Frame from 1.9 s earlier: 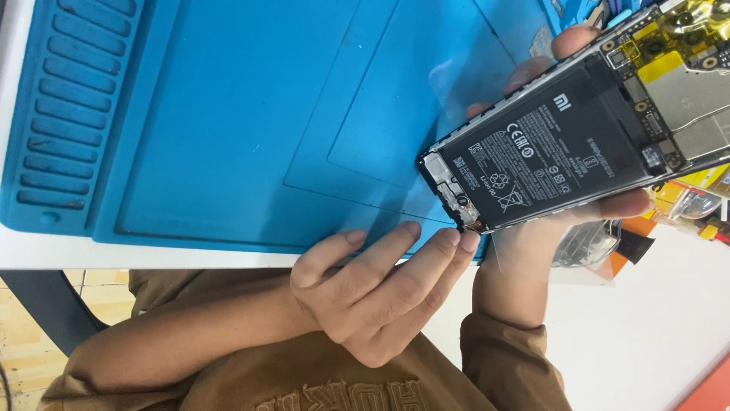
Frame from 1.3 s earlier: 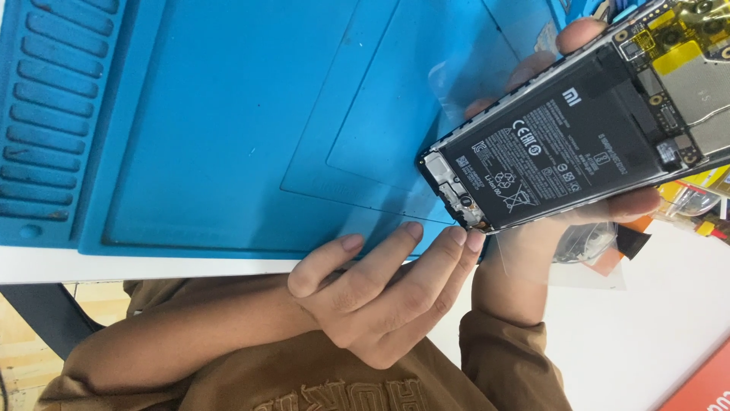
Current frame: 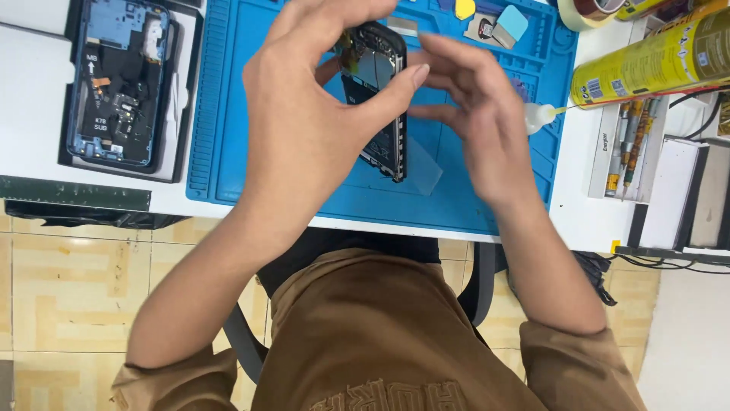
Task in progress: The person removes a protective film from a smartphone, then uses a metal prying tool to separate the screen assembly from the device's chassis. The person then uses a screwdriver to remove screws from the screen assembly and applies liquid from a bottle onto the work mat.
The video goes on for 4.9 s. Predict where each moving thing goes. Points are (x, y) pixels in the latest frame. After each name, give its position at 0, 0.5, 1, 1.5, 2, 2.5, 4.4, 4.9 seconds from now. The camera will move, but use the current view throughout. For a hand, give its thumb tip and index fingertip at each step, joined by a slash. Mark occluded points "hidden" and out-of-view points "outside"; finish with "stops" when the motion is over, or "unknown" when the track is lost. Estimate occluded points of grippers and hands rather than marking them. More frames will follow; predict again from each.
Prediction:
phone chassis with exposed battery: (374, 97) (393, 109) (349, 152) (345, 201) (371, 245) (375, 207) (299, 149) (299, 146)
clear plastic film: (417, 167) (439, 146) (430, 135) stops
left hand: (417, 66)/(395, 3) (438, 72)/(415, 22) (357, 90)/(334, 38) (364, 151)/(336, 79) (291, 256)/(368, 103) (314, 175)/(367, 135) (207, 125)/(282, 72) (208, 120)/(277, 73)
right hand: (478, 116)/(430, 42) (486, 171)/(487, 167) (471, 227)/(533, 148) (367, 236)/(346, 130) (424, 253)/(347, 194) (458, 219)/(428, 214) unknown

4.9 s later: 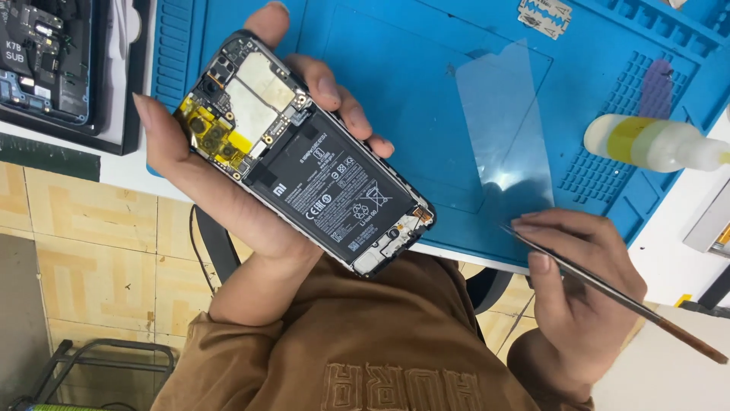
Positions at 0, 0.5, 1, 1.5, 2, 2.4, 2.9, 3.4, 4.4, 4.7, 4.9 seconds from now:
phone chassis with exposed battery: (306, 155) (307, 154) (307, 154) (311, 153) (313, 154) (316, 157) (320, 165) (318, 165) (311, 160) (310, 159) (307, 171)
metal prying tweezers with orange-taped end: (610, 292) (587, 293) (574, 292) (554, 313) (551, 327) (493, 342) (464, 346) (521, 322) (572, 334) (727, 345) (505, 274)
left hand: (146, 104)/(282, 16) (153, 108)/(283, 12) (153, 110)/(279, 16) (155, 111)/(273, 13) (152, 111)/(269, 18) (149, 116)/(260, 23) (146, 122)/(258, 37) (142, 122)/(255, 34) (130, 133)/(249, 34) (115, 140)/(248, 35) (87, 186)/(243, 57)
right hand: (537, 249)/(524, 230) (536, 281)/(518, 247) (513, 269)/(492, 234) (501, 279)/(483, 240) (491, 281)/(477, 242) (450, 278)/(452, 252) (428, 277)/(432, 261) (486, 279)/(480, 251) (489, 279)/(480, 231) (598, 301)/(560, 273) (388, 301)/(464, 248)

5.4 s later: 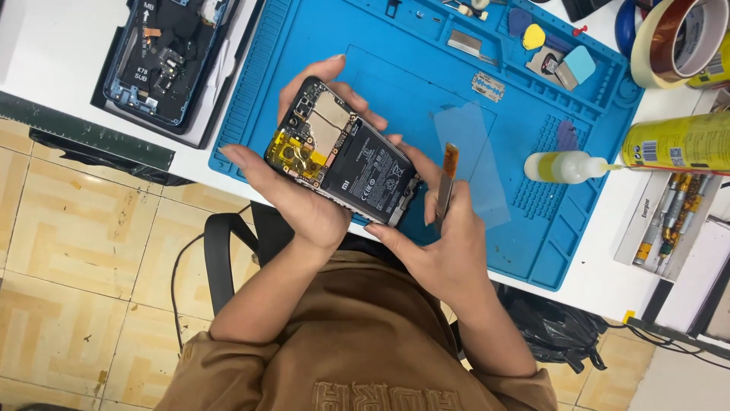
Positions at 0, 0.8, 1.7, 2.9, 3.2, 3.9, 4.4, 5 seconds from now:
phone chassis with exposed battery: (344, 158) (352, 146) (290, 46) (187, 50) stops
phone screen panel: hidden (294, 116) (99, 271) (267, 379) (297, 409) outside outside outside
metal prying tweezers with orange-taped end: (445, 188) (459, 182) (401, 7) (649, 261) (663, 228) stops
left hand: (230, 153)/(339, 67) (231, 141)/(323, 73) outside/(38, 171) (100, 396)/(267, 298) (155, 345)/(351, 339) outside outside outside
right hand: (371, 225)/(413, 174) (371, 211)/(426, 212) (290, 139)/(353, 124) (687, 337)/(654, 351) (693, 297)/(727, 292) (264, 367)/(263, 357) (253, 373)/(250, 367) (278, 401)/(276, 381)

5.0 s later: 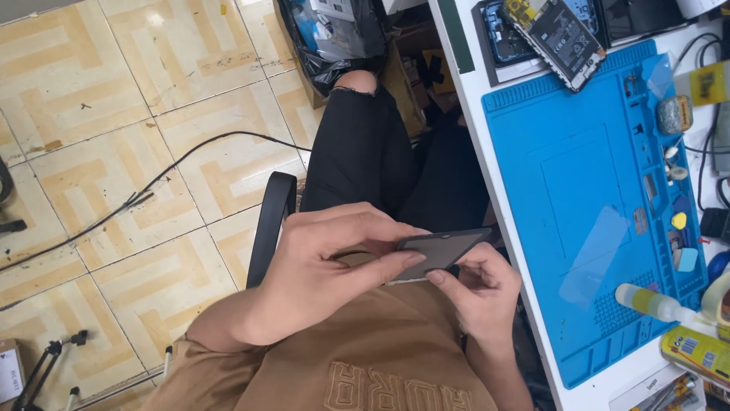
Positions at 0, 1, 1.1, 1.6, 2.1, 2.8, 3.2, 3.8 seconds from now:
phone screen panel: (439, 253) (501, 192) (511, 195) (570, 185) (578, 185) (555, 179) stops
left hand: (416, 256)/(425, 236) (540, 216)/(554, 179) (556, 218)/(572, 182) (596, 210)/(626, 190) (586, 220)/(649, 195) (600, 224)/(600, 205) stops
right hand: (430, 273)/(444, 258) outside outside outside unknown

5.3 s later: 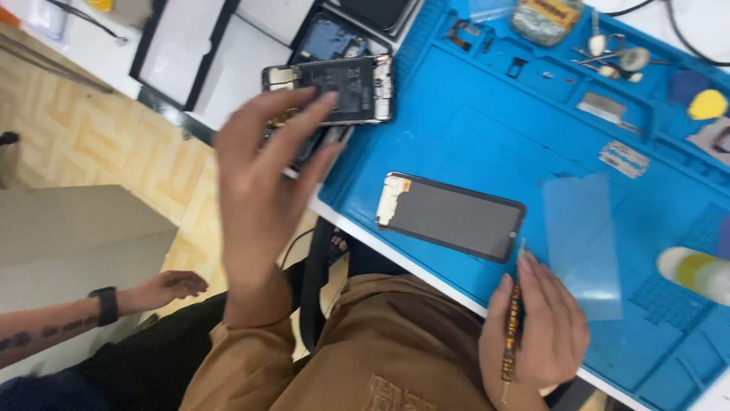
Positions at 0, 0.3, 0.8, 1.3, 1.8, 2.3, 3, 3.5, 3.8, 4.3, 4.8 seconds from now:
orange patterned precision tool: (512, 325) (551, 341) outside outside outside hidden outside outside hidden hidden outside
left hand: (349, 147)/(335, 104) (518, 340)/(534, 326) (599, 397)/(653, 398) (597, 380)/(663, 330) outside outside (597, 406)/(585, 385) (580, 313)/(571, 300) outside outside outside
right hand: (511, 270)/(521, 260) (535, 287)/(551, 273) outside outside outside unknown

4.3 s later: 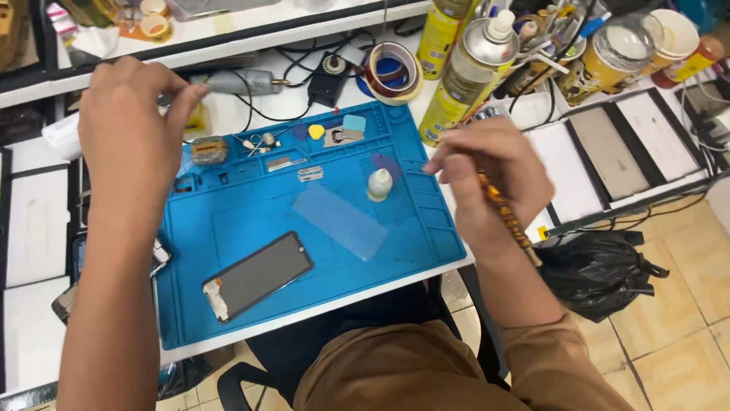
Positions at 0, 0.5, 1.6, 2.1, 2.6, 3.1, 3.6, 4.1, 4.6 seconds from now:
orange patterned precision tool: (497, 203) (522, 208) (441, 251) (437, 253) (435, 250) (437, 244) (430, 261) (424, 276) (424, 278)
small squeeze bottle with yellow label: (380, 184) (380, 184) (374, 251) (374, 252) (375, 252) (376, 251) (343, 215) hidden hidden
left hand: (201, 87)/(178, 101) (413, 253)/(398, 209) (379, 249)/(374, 216) (376, 251)/(371, 217) (374, 255)/(369, 218) (372, 253)/(368, 217) (356, 216)/(337, 193) (260, 117)/(253, 111) (270, 106)/(279, 98)
right hand: (461, 162)/(445, 145) (508, 161)/(494, 156) (416, 234)/(412, 219) (413, 235)/(405, 220) (412, 235)/(402, 217) (413, 232)/(400, 216) (409, 242)/(398, 228) (396, 258)/(388, 242) (396, 264)/(391, 244)

